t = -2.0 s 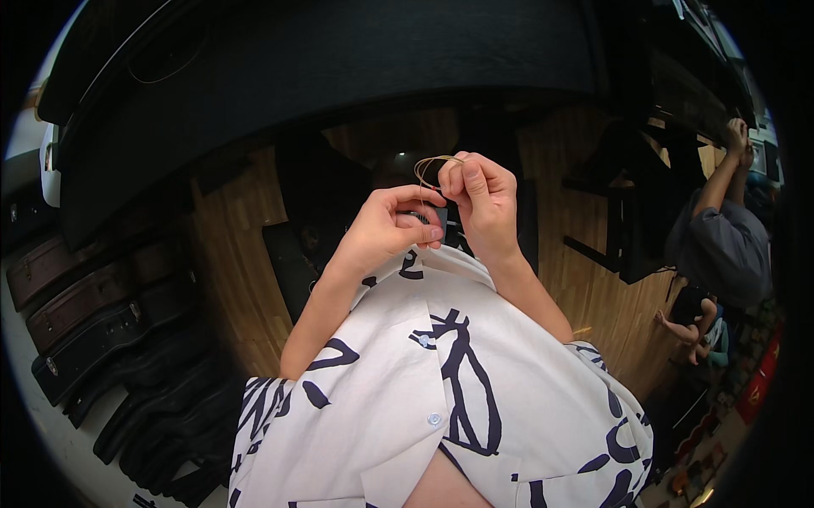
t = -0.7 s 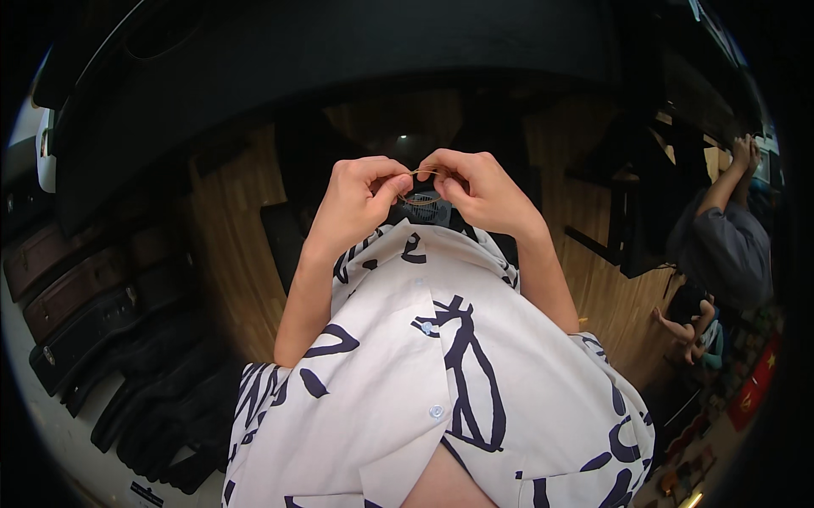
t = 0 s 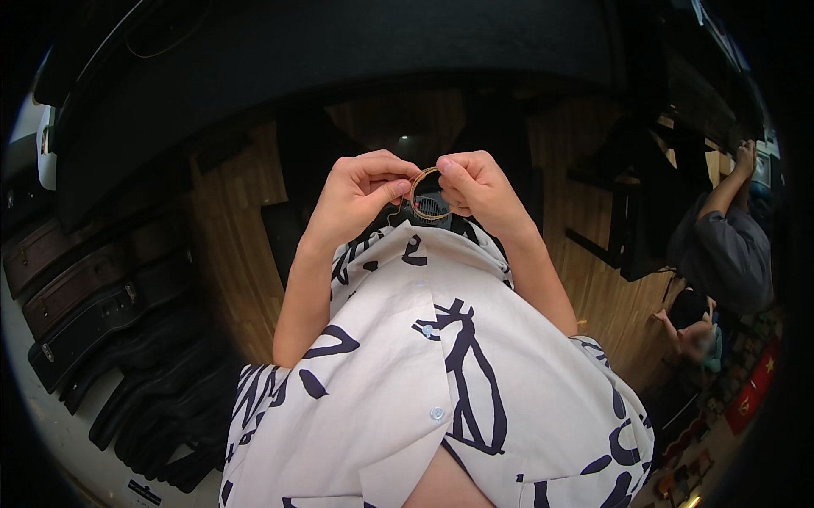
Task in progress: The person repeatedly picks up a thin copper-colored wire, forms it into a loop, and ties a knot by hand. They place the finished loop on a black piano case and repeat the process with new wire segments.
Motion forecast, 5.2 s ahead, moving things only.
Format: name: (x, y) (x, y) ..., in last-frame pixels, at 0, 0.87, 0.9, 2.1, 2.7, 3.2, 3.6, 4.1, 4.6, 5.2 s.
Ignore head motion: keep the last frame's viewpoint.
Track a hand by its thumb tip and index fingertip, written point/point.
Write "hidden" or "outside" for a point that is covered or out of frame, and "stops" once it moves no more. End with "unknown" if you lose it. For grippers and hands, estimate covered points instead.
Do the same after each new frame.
brass-colored wire: (431, 193) (430, 172) (430, 172) (428, 180) (443, 161) (423, 177) (418, 178) (421, 172) (421, 160) (422, 157)
left hand: (409, 185)/(420, 175) (407, 178)/(415, 159) (408, 177)/(415, 157) (411, 179)/(414, 165) (417, 177)/(427, 153) (405, 180)/(409, 173) (404, 173)/(409, 167) (408, 170)/(413, 203) (415, 181)/(424, 189) (416, 185)/(424, 186)
right hand: (440, 157)/(466, 191) (446, 146)/(453, 182) (447, 145)/(453, 181) (450, 141)/(465, 182) (472, 131)/(474, 173) (444, 173)/(436, 158) (428, 175)/(426, 166) (431, 170)/(428, 160) (435, 173)/(430, 161) (432, 173)/(431, 168)

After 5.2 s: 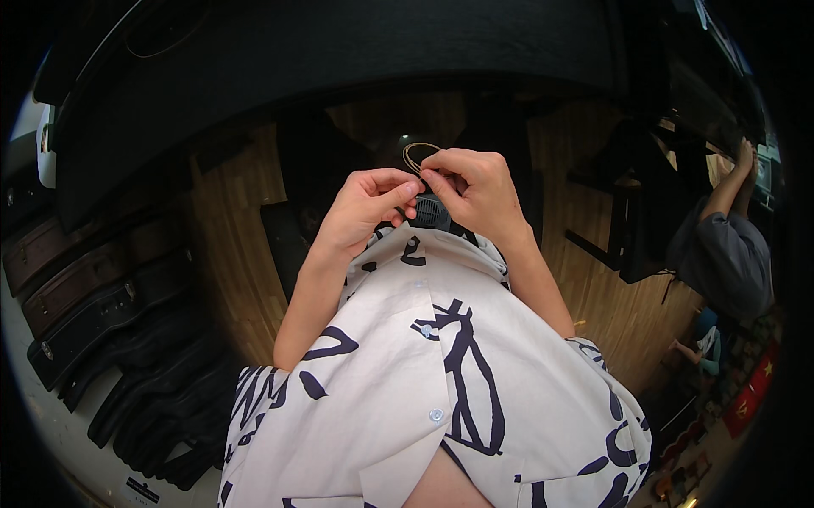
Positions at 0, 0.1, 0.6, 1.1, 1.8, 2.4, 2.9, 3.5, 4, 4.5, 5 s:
brass-colored wire: (422, 157) (425, 159) (422, 175) (426, 158) (420, 211) (427, 222) (427, 166) (433, 88) outside outside outside
left hand: (416, 185)/(424, 186) (418, 188)/(421, 190) (409, 178)/(414, 170) (416, 187)/(421, 182) (415, 209)/(422, 202) (420, 216)/(420, 205) (403, 181)/(408, 172) (403, 94)/(409, 99) outside outside (150, 63)/(141, 66)
right hand: (432, 174)/(431, 168) (432, 175)/(431, 170) (434, 172)/(434, 173) (438, 163)/(437, 161) (429, 202)/(429, 210) (425, 188)/(422, 202) (451, 141)/(441, 155) (464, 106)/(452, 104) outside outside (317, 7)/(304, 7)

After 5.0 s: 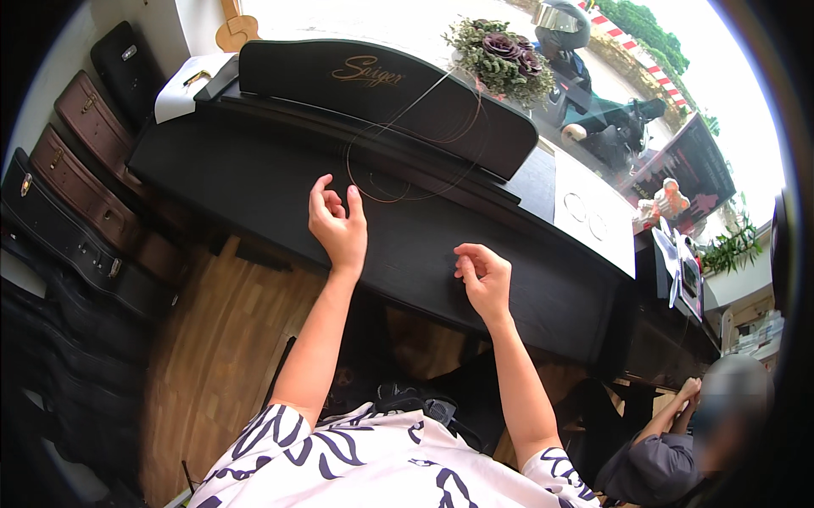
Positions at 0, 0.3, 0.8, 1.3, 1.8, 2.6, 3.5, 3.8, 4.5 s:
copper-colored wire: (413, 159) (406, 140) (420, 161) (510, 208) (563, 360) (553, 414) (443, 371) (453, 363) (443, 379)
thin silver wire: hidden hidden (457, 230) (457, 230) (457, 230) (434, 274) (453, 282) (479, 307) hidden
left hand: (352, 187)/(342, 179) (366, 186)/(365, 189) (419, 209)/(416, 211) (421, 224)/(421, 207) (424, 234)/(426, 216) (421, 233)/(424, 229) (426, 237)/(427, 233) (431, 268)/(436, 268) (328, 6)/(324, 8)
right hand: (463, 256)/(457, 251) (414, 233)/(408, 218) (432, 233)/(427, 225) (538, 274)/(528, 271) (636, 416)/(626, 407) (591, 415)/(583, 413) (431, 321)/(422, 343) (450, 357)/(448, 326) (443, 364)/(437, 337)

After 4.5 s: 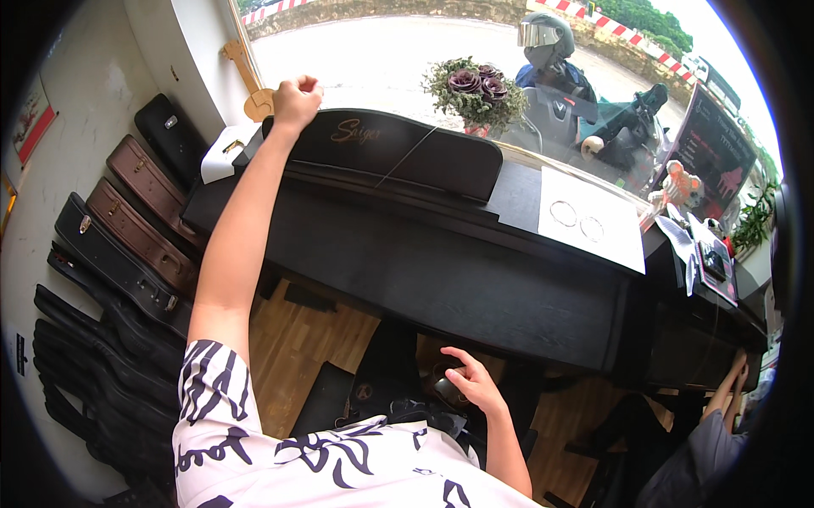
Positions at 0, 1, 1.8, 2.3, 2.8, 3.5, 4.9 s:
copper-colored wire: (440, 385) (477, 366) (489, 353) (438, 346) (385, 336) (502, 386) (508, 399)
left hand: (318, 85)/(317, 86) (359, 195)/(357, 194) (475, 320)/(471, 329) (472, 396)/(472, 397) (472, 383)/(465, 377) (466, 398)/(470, 393) (470, 407)/(471, 408)
right hand: (447, 375)/(445, 352) (505, 359)/(499, 373) (502, 398)/(494, 426) (490, 363)/(488, 377) (477, 397)/(472, 418) (482, 397)/(464, 382) (484, 400)/(474, 386)

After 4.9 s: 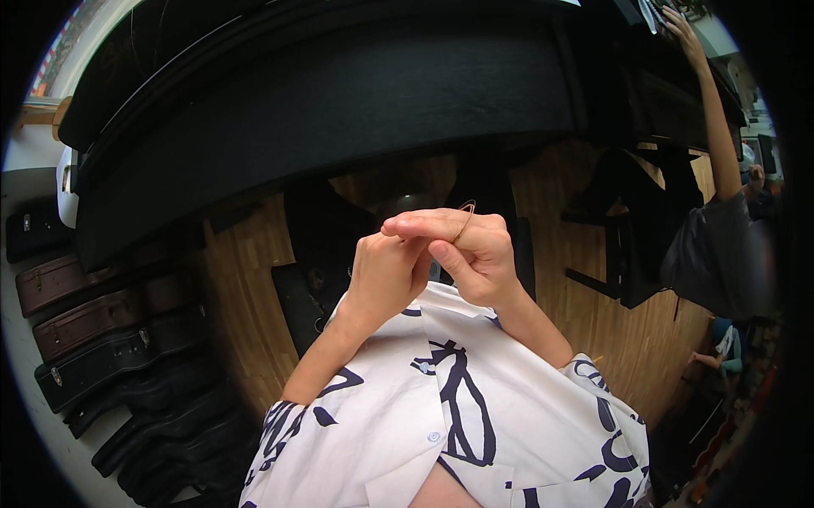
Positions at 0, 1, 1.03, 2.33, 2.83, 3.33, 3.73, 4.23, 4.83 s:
copper-colored wire: (466, 218) (436, 212) (435, 212) (435, 225) (438, 216) (428, 219) (437, 212) (428, 212) (406, 209)
left hand: (424, 245)/(426, 247) (403, 236)/(404, 235) (402, 236)/(404, 235) (418, 229)/(425, 247) (405, 228)/(406, 214) (412, 229)/(418, 222) (437, 245)/(434, 208) (409, 220)/(417, 224) (383, 213)/(384, 222)
right hand: (428, 243)/(403, 230) (413, 244)/(438, 252) (413, 244)/(438, 252) (459, 203)/(480, 237) (465, 195)/(485, 232) (459, 191)/(480, 226) (468, 188)/(485, 224) (457, 184)/(464, 223) (436, 209)/(430, 203)

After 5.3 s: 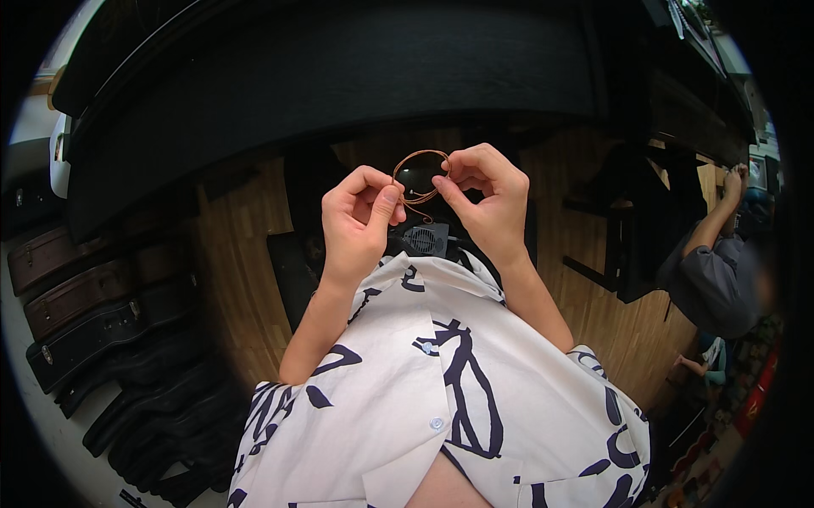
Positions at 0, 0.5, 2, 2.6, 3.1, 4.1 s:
copper-colored wire: (421, 177) (411, 174) (435, 206) (439, 198) (433, 206) (427, 190)
left hand: (398, 185)/(399, 193) (386, 179)/(387, 186) (402, 202)/(404, 201) (416, 214)/(426, 214) (413, 218)/(414, 209) (388, 179)/(403, 170)
right hand: (442, 175)/(446, 167) (433, 184)/(440, 179) (430, 206)/(433, 196) (448, 167)/(449, 183) (443, 179)/(440, 185) (444, 171)/(445, 185)

